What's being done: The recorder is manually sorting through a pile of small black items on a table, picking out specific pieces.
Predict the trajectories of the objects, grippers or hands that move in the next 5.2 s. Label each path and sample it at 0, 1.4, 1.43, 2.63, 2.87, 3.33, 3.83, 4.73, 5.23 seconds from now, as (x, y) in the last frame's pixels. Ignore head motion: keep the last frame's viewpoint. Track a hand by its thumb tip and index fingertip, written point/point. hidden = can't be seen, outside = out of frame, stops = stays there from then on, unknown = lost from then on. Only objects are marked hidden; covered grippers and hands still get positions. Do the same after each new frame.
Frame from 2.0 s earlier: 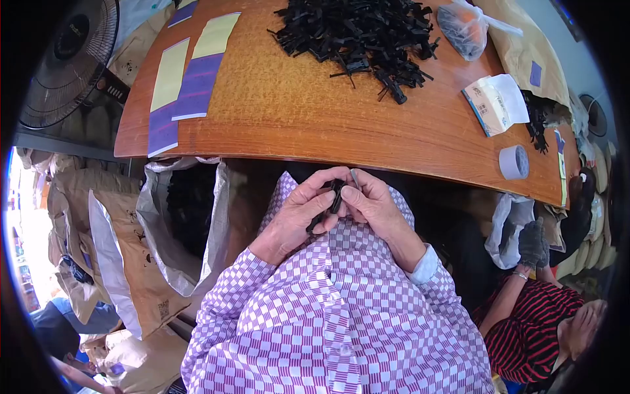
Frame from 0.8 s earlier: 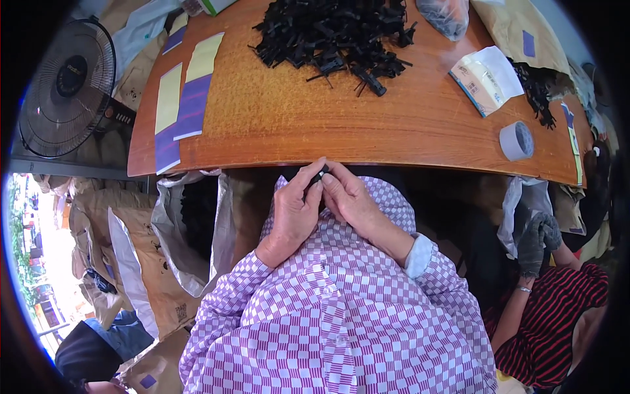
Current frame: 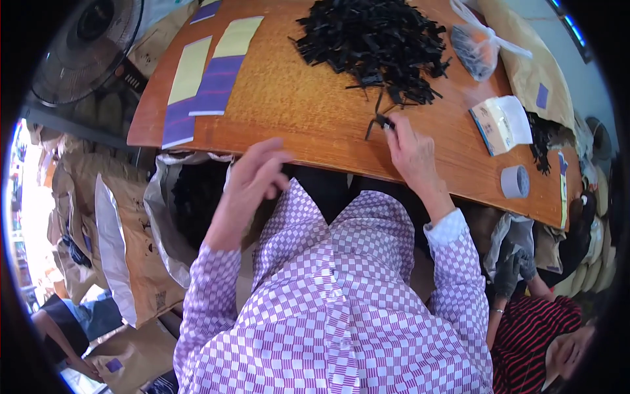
small black plastic part: (383, 121) (342, 182) (343, 182) (325, 193) (334, 192) (351, 189) (343, 191) hidden hidden
small black plastic part: hidden (374, 78) (374, 78) (374, 78) (374, 78) (374, 78) (374, 78) (352, 117) (362, 166)
left hand: (276, 161)/(280, 143) (339, 194)/(343, 172) (338, 194)/(343, 171) (328, 205)/(333, 179) (333, 208)/(339, 178) (344, 198)/(347, 183) (341, 195)/(340, 183) (343, 144)/(333, 122) (363, 176)/(360, 150)
right hand: (391, 130)/(393, 119) (344, 187)/(334, 176) (344, 186)/(335, 175) (334, 193)/(335, 196) (341, 196)/(337, 200) (354, 193)/(349, 198) (359, 184)/(354, 183) (363, 105)/(360, 106) (370, 168)/(370, 167)

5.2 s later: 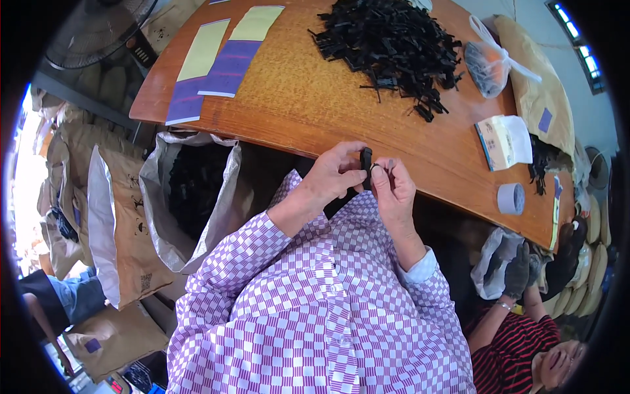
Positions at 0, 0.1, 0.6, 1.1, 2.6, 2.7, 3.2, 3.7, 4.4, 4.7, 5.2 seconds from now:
small metal trimming blade: hidden hidden (389, 174) (365, 177) (376, 183) hidden hidden hidden hidden hidden hidden
small black plastic part: (366, 165) (370, 168) (372, 176) (363, 174) (358, 189) (358, 185) (337, 187) (188, 162) hidden hidden hidden
small black plastic part: (424, 112) (424, 112) (424, 112) (424, 112) (424, 112) (424, 112) (424, 112) (424, 112) (373, 153) (371, 196) (369, 217)
left hand: (366, 175)/(365, 150) (370, 181)/(371, 152) (367, 189)/(375, 166) (357, 186)/(366, 163) (356, 201)/(368, 174) (355, 199)/(366, 173) (337, 194)/(340, 179) (194, 162)/(191, 153) (341, 161)/(356, 162) (360, 185)/(382, 193) (361, 205)/(373, 201)
right hand: (375, 167)/(375, 167) (378, 170)/(380, 171) (377, 179)/(379, 172) (368, 182)/(359, 170) (366, 187)/(362, 192) (367, 188)/(361, 195) (346, 192)/(344, 191) (427, 126)/(438, 119) (385, 162)/(382, 151) (380, 199)/(374, 183) (376, 221)/(374, 197)

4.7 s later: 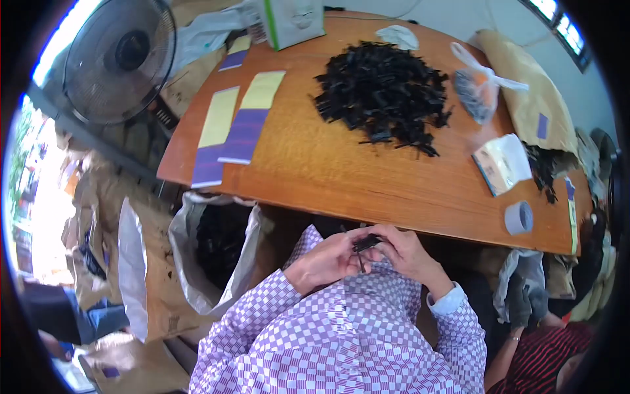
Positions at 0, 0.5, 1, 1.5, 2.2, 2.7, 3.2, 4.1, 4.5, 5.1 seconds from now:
small metal trimming blade: hidden hidden hidden hidden hidden hidden (370, 232) (351, 231) hidden hidden
small black plastic part: (366, 242) (366, 262) (352, 238) (344, 242) (356, 239) (367, 248) (350, 240) (347, 233) hidden hidden
left hand: (355, 234)/(379, 238) (357, 252)/(371, 247) (354, 249)/(354, 227) (345, 247)/(345, 233) (344, 231)/(352, 218) (361, 256)/(373, 238) (353, 250)/(358, 223) (347, 239)/(353, 221) (251, 241)/(248, 225) (194, 249)/(137, 202)
right hand: (378, 244)/(370, 230) (376, 265)/(368, 243) (366, 244)/(362, 240) (352, 245)/(350, 242) (367, 243)/(364, 239) (367, 247)/(363, 239) (368, 236)/(355, 235) (352, 233)/(345, 224) (341, 230)/(332, 227) (345, 232)/(335, 235)

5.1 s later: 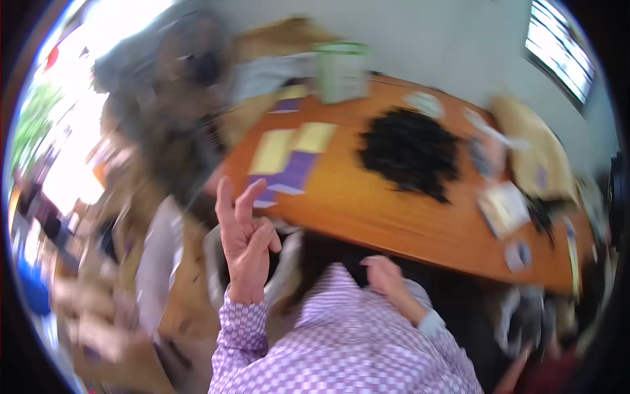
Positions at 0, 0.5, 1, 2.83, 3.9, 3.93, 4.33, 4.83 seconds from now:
small metal trimming blade: hidden hidden hidden hidden (410, 247) (408, 250) (392, 261) (393, 263)
small black plastic part: hidden hidden hidden hidden (400, 254) (399, 257) (382, 266) (380, 267)
left hand: (272, 235)/(230, 187) (433, 286)/(468, 278) (402, 300)/(413, 302) (387, 261)/(396, 260) (396, 257)/(408, 227) (394, 262)/(407, 232) (381, 275)/(390, 250) (382, 276)/(385, 263)
right hand: (372, 262)/(364, 265) (381, 272)/(372, 277) (382, 270)/(378, 265) (432, 212)/(434, 209) (407, 251)/(405, 260) (406, 253)/(403, 263) (402, 264)/(391, 274) (389, 271)/(384, 272)

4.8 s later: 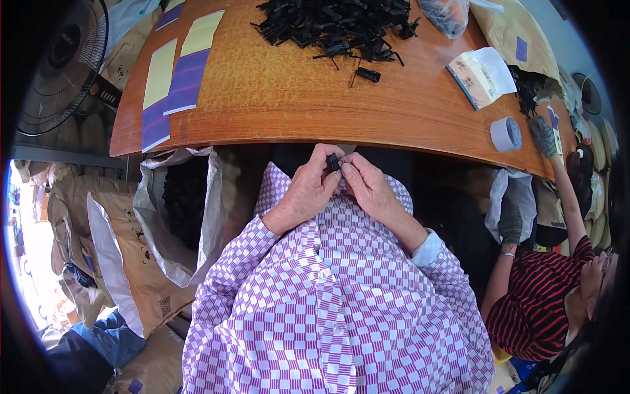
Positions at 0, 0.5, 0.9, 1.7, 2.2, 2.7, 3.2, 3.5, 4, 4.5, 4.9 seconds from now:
small black plastic part: (333, 163) (337, 165) (317, 151) (339, 174) (336, 160) (332, 161) (304, 181) (310, 183) (312, 192) (308, 188) (304, 185)
small black plastic part: (367, 74) (367, 74) (367, 74) (367, 74) (367, 74) (367, 74) (359, 85) (336, 160) (332, 158) (323, 165) (325, 166)
left hand: (338, 174)/(339, 155) (334, 172)/(336, 154) (328, 159)/(328, 144) (344, 185)/(353, 159) (334, 174)/(341, 144) (335, 168)/(339, 141) (306, 146)/(320, 158) (314, 148)/(343, 145) (333, 166)/(340, 148) (334, 173)/(328, 155) (329, 172)/(326, 156)
right hand: (345, 167)/(340, 168) (341, 167)/(337, 169) (351, 162)/(343, 160) (341, 171)/(341, 169) (343, 163)/(330, 153) (345, 159)/(335, 150) (368, 99)/(369, 83) (349, 162)/(335, 143) (349, 170)/(341, 149) (338, 170)/(335, 167) (334, 168)/(332, 168)

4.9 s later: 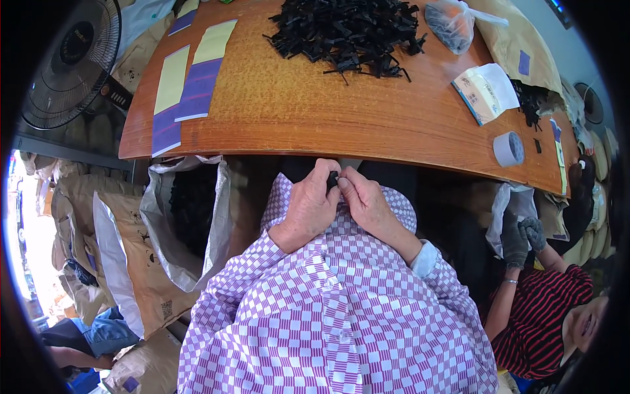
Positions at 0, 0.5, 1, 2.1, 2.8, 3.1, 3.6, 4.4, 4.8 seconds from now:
small metal trimming blade: hidden hidden (365, 173) (341, 171) (346, 168) (348, 167) (352, 165) hidden hidden
small black plastic part: (313, 198) (308, 194) (325, 211) hidden hidden hidden hidden hidden hidden
small black plastic part: (333, 179) (321, 165) (354, 190) (339, 173) hidden hidden hidden hidden hidden
small black plastic part: hidden hidden hidden hidden hidden (401, 71) (342, 169) (332, 176) (333, 170)
left hand: (336, 186)/(334, 169) (320, 168)/(324, 149) (347, 187)/(361, 171) (339, 181)/(343, 156) (174, 187)/(164, 165) (259, 160)/(235, 121) (337, 184)/(341, 150) (338, 185)/(337, 167) (336, 175)/(335, 156)
right hand: (341, 182)/(340, 181) (353, 176)/(345, 173) (359, 183)/(348, 180) (345, 172)/(332, 162) (405, 78)/(413, 79) (405, 91)/(409, 102) (351, 170)/(353, 187) (344, 180)/(337, 178) (347, 172)/(339, 167)

